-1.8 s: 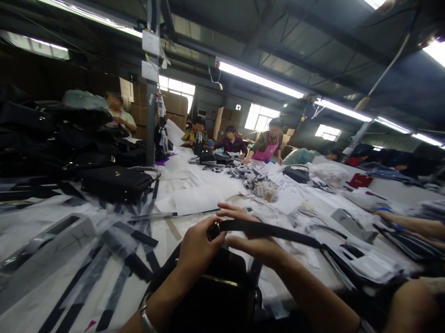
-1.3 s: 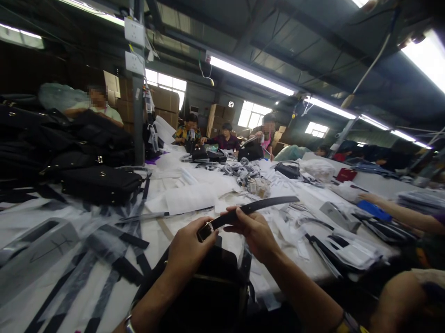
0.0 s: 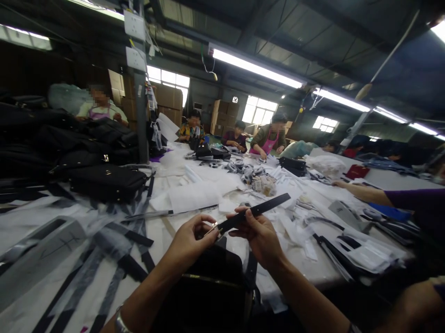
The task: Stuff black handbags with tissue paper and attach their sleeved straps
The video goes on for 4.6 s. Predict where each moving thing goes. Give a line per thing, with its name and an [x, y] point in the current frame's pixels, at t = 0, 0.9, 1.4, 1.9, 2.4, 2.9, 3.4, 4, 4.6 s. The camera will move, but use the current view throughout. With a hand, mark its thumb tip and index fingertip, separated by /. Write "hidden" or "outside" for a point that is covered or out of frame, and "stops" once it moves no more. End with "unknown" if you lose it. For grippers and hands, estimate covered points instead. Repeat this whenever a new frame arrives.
black handbag with gold zipper: [212, 294] [210, 298] [204, 299] [202, 300] [206, 302] [196, 298] [185, 308] [206, 297] [206, 293]
black strap in plastic sleeve: [254, 212] [263, 184] [240, 206] [241, 229] [243, 241] [243, 245] [167, 228] [183, 218] [219, 202]
left hand: [222, 230]/[216, 224] [220, 240]/[217, 226] [202, 237]/[198, 224] [200, 238]/[194, 224] [202, 238]/[194, 222] [157, 248]/[154, 230] [115, 259]/[110, 244] [207, 251]/[207, 234] [196, 240]/[193, 232]
right hand: [247, 209]/[238, 211] [235, 196]/[229, 195] [253, 167]/[247, 183] [213, 221]/[232, 225] [196, 235]/[204, 231] [202, 241]/[201, 230] [163, 253]/[155, 232] [152, 188]/[163, 209] [222, 153]/[227, 167]

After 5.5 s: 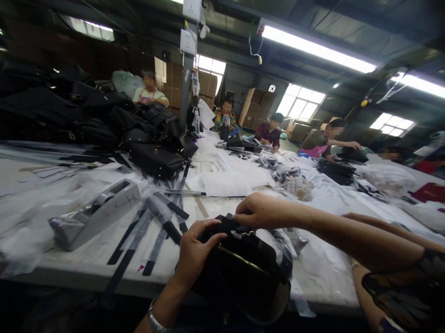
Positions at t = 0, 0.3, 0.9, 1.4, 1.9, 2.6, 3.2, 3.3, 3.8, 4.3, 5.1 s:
black handbag with gold zipper: [245, 273] [248, 276] [235, 273] [235, 265] [230, 265] [237, 261] [239, 259] [239, 259] [242, 256] [243, 257] [263, 267]
black strap in plastic sleeve: [275, 237] [279, 244] [279, 248] [281, 240] [285, 222] [264, 201] [262, 199] [261, 198] [259, 197] [262, 196] [283, 187]
left hand: [224, 232]/[219, 223] [227, 236]/[223, 227] [186, 241]/[182, 225] [200, 236]/[203, 224] [210, 231]/[211, 227] [219, 247]/[218, 244] [219, 250]/[219, 246] [221, 251]/[221, 247] [220, 251]/[225, 248] [223, 253]/[222, 248] [256, 210]/[252, 207]
right hand: [236, 219]/[248, 228] [220, 227]/[232, 235] [228, 239]/[225, 229] [223, 220]/[220, 215] [217, 238]/[214, 237] [224, 250]/[230, 256] [226, 251]/[230, 254] [227, 252]/[231, 255] [227, 254]/[224, 246] [229, 254]/[225, 243] [266, 231]/[253, 212]

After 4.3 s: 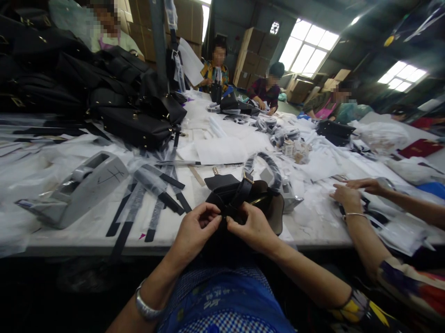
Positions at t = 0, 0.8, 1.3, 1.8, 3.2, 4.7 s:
black handbag with gold zipper: [242, 220] [264, 229] [281, 236] [283, 240] [288, 237] [287, 240]
black strap in plastic sleeve: [263, 158] [288, 146] [308, 151] [294, 153] [303, 150] [300, 145]
left hand: [222, 218]/[220, 213] [257, 173]/[251, 171] [282, 186]/[262, 168] [290, 192]/[273, 182] [306, 156]/[287, 172] [273, 181]/[269, 184]
right hand: [227, 219]/[223, 208] [269, 195]/[253, 176] [295, 156]/[271, 170] [302, 143]/[295, 149] [264, 192]/[249, 205] [263, 204]/[250, 213]

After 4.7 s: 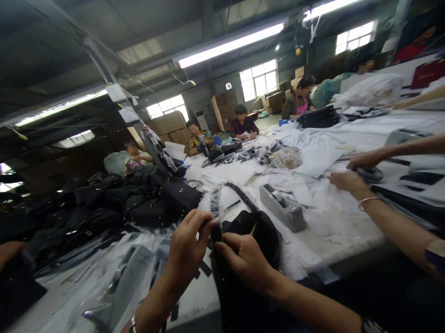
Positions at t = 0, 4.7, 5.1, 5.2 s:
black handbag with gold zipper: [247, 268] [147, 194] [148, 184] [152, 186]
black strap in plastic sleeve: [226, 186] hidden [158, 145] [151, 138]
left hand: [212, 223]/[214, 226] [153, 179]/[150, 184] [132, 161]/[134, 170] [131, 161]/[136, 171]

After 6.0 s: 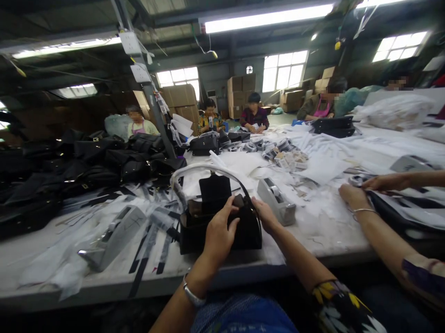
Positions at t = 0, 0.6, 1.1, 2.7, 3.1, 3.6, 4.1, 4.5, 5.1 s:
black strap in plastic sleeve: [209, 167] [220, 177] [221, 175] hidden hidden hidden hidden hidden hidden
black handbag with open flap: [165, 172] [165, 172] [165, 172] [169, 168] [172, 158] [192, 181] [215, 229] [218, 236] [219, 235]
left hand: [236, 219]/[234, 197] [231, 234]/[233, 227] [196, 232]/[165, 207] [170, 163]/[168, 165] [166, 143]/[165, 144] [191, 173]/[189, 175] unknown
right hand: [247, 197]/[239, 207] [255, 194]/[240, 200] [247, 239]/[248, 206] unknown

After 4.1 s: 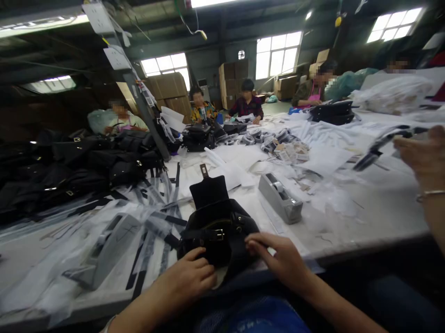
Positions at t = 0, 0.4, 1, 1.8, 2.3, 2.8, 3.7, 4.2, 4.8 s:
black strap in plastic sleeve: hidden hidden hidden [58, 131] [77, 250] [132, 281] [176, 263] [156, 325] outside
right hand: [248, 246]/[242, 249] [232, 229]/[230, 228] [222, 225]/[212, 229] [150, 191]/[145, 170] [140, 268]/[162, 272] [212, 293]/[206, 284] [257, 234]/[244, 226] [260, 282]/[241, 279] [264, 298]/[248, 296]

